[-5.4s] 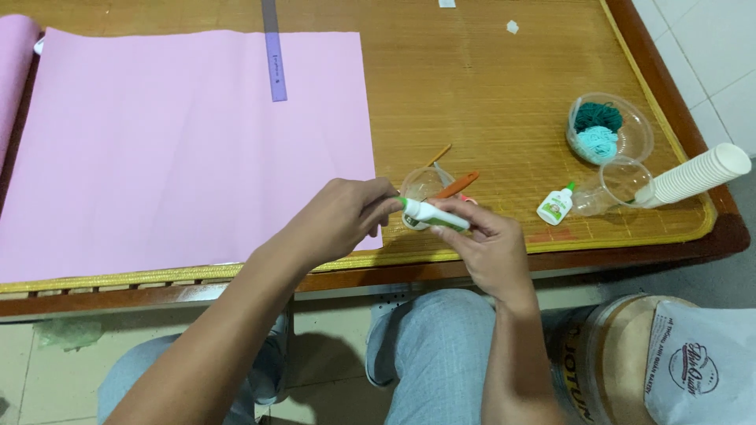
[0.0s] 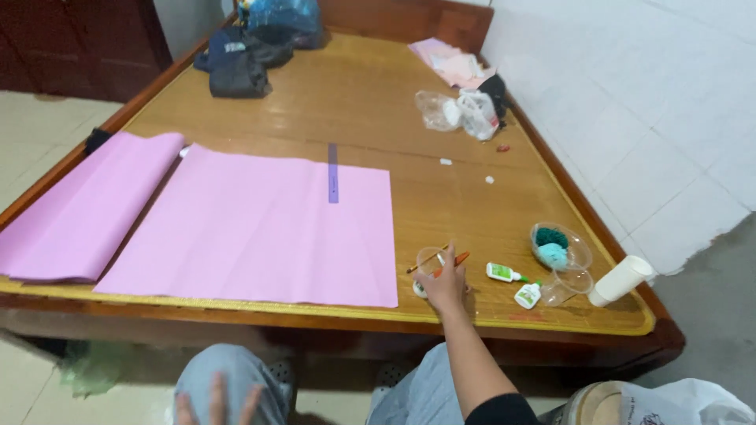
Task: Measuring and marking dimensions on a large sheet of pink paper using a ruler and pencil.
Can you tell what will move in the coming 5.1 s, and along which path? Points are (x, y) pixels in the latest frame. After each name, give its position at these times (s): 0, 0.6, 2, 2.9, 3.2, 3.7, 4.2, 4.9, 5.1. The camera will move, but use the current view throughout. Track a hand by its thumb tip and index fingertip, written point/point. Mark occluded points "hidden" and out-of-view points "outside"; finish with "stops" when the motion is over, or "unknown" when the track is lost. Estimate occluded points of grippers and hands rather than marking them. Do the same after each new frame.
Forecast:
clear plastic cup with green logo: (430, 267) (379, 375) outside outside outside outside outside stops
orange-handled paintbrush: (451, 264) (388, 352) outside outside outside outside outside outside outside
left hand: outside/(268, 389) outside/(338, 377) outside outside outside outside outside stops
right hand: (415, 272)/(452, 241) (362, 399)/(416, 303) outside outside outside outside outside outside outside

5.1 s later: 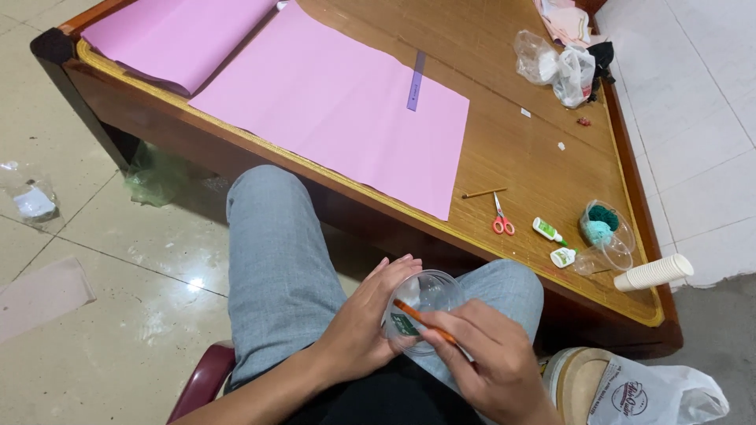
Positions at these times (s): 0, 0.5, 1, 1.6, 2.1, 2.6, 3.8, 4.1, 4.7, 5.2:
orange-handled paintbrush: (424, 321) (434, 313) (441, 301) (424, 307) (423, 309) (422, 312) (437, 300) (434, 310) (435, 301) (432, 301)
right hand: (424, 336)/(422, 316) (432, 325)/(430, 308) (435, 317)/(435, 298) (422, 329)/(420, 309) (422, 330)/(419, 309) (424, 329)/(421, 311) (433, 315)/(432, 298) (431, 321)/(428, 305) stops

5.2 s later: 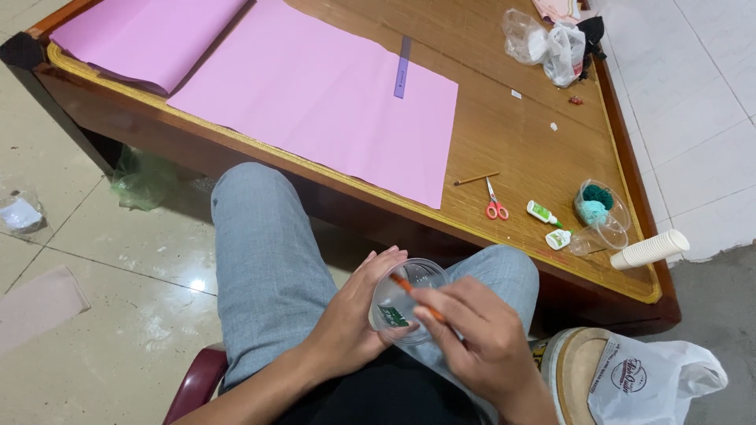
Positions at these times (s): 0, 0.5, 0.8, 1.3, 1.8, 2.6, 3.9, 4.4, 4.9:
orange-handled paintbrush: (416, 295) (411, 304) (424, 294) (419, 295) (419, 294) (422, 304) (413, 312) (423, 300) (426, 291)

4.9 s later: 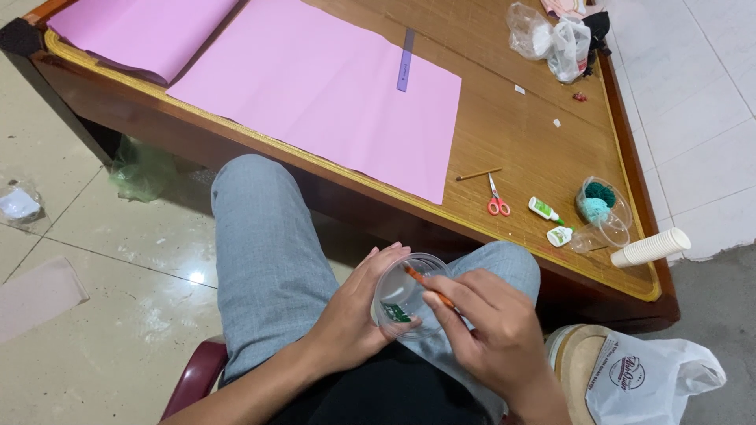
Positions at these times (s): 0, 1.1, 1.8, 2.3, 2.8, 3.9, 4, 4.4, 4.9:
orange-handled paintbrush: (430, 287) (410, 305) (424, 301) (421, 293) (416, 296) (423, 303) (425, 290) (429, 291) (421, 289)
right hand: (424, 300)/(421, 283) (410, 322)/(405, 306) (420, 314)/(416, 301) (422, 313)/(416, 294) (415, 318)/(411, 296) (420, 313)/(417, 302) (423, 306)/(418, 292) (424, 304)/(420, 288) (422, 310)/(415, 289)

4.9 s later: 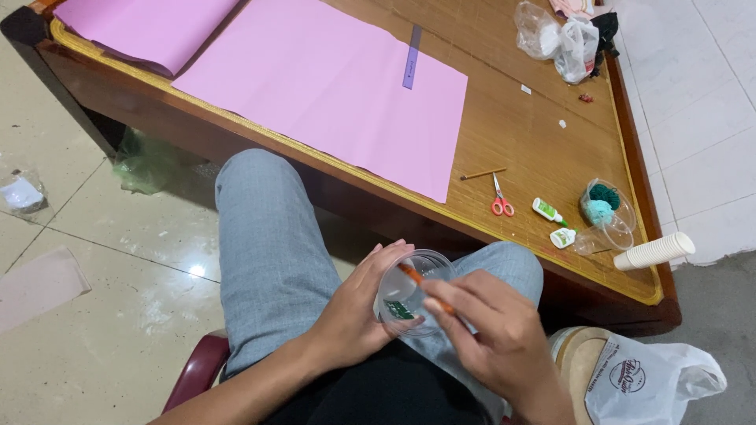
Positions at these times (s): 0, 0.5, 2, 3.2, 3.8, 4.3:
orange-handled paintbrush: (426, 288) (417, 304) (430, 288) (431, 290) (414, 307) (426, 300)
right hand: (428, 309)/(420, 287) (420, 323)/(414, 304) (427, 305)/(424, 289) (427, 304)/(423, 290) (416, 324)/(409, 306) (424, 311)/(419, 299)

